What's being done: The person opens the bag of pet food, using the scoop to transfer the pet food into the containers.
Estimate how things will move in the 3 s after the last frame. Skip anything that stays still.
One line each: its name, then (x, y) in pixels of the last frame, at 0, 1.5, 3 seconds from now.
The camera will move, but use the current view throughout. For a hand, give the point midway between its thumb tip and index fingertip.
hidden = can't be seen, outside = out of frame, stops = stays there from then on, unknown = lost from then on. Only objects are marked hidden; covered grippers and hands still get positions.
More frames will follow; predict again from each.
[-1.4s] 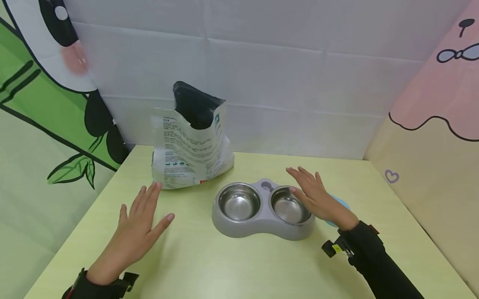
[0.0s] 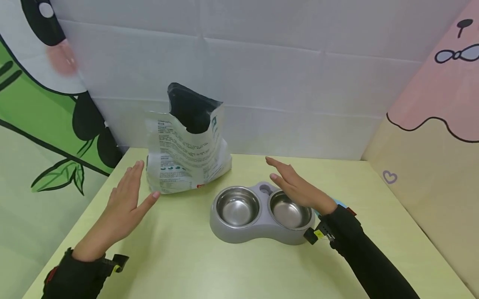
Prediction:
left hand: (145, 178) (136, 144) (140, 122)
right hand: (263, 167) (247, 128) (216, 106)

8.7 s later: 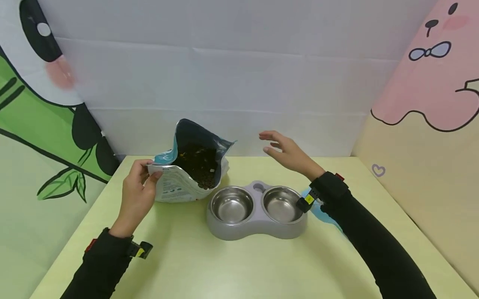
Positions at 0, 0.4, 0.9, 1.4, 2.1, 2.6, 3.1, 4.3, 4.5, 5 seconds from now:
right hand: (255, 143) (287, 160) (310, 178) (320, 190) (325, 200) (329, 205) (332, 211) (332, 223) stops

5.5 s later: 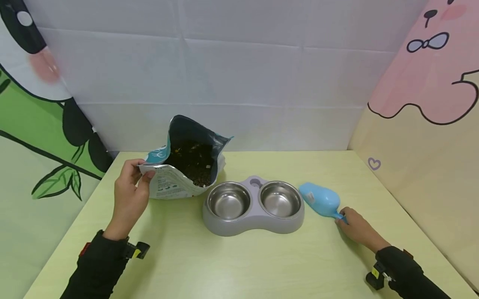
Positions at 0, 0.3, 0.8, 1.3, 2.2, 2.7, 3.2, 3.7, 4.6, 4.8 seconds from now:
blue plastic scoop: (324, 203) (325, 198) (330, 186) (324, 182) (306, 175) (297, 175) (286, 171) (275, 167) (246, 164) (237, 161)
right hand: (331, 217) (331, 212) (332, 205) (328, 202) (319, 196) (314, 193) (307, 191) (299, 187) (271, 177) (264, 173)

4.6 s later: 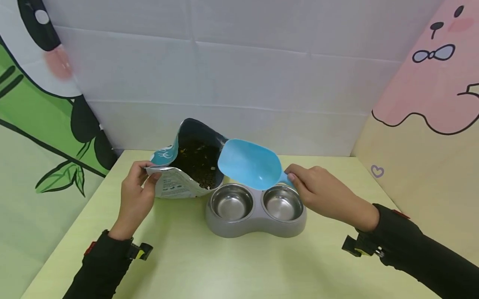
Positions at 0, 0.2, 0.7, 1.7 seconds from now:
blue plastic scoop: (254, 166) (246, 162) (233, 160) (217, 163)
right hand: (279, 180) (272, 176) (260, 170) (240, 166)

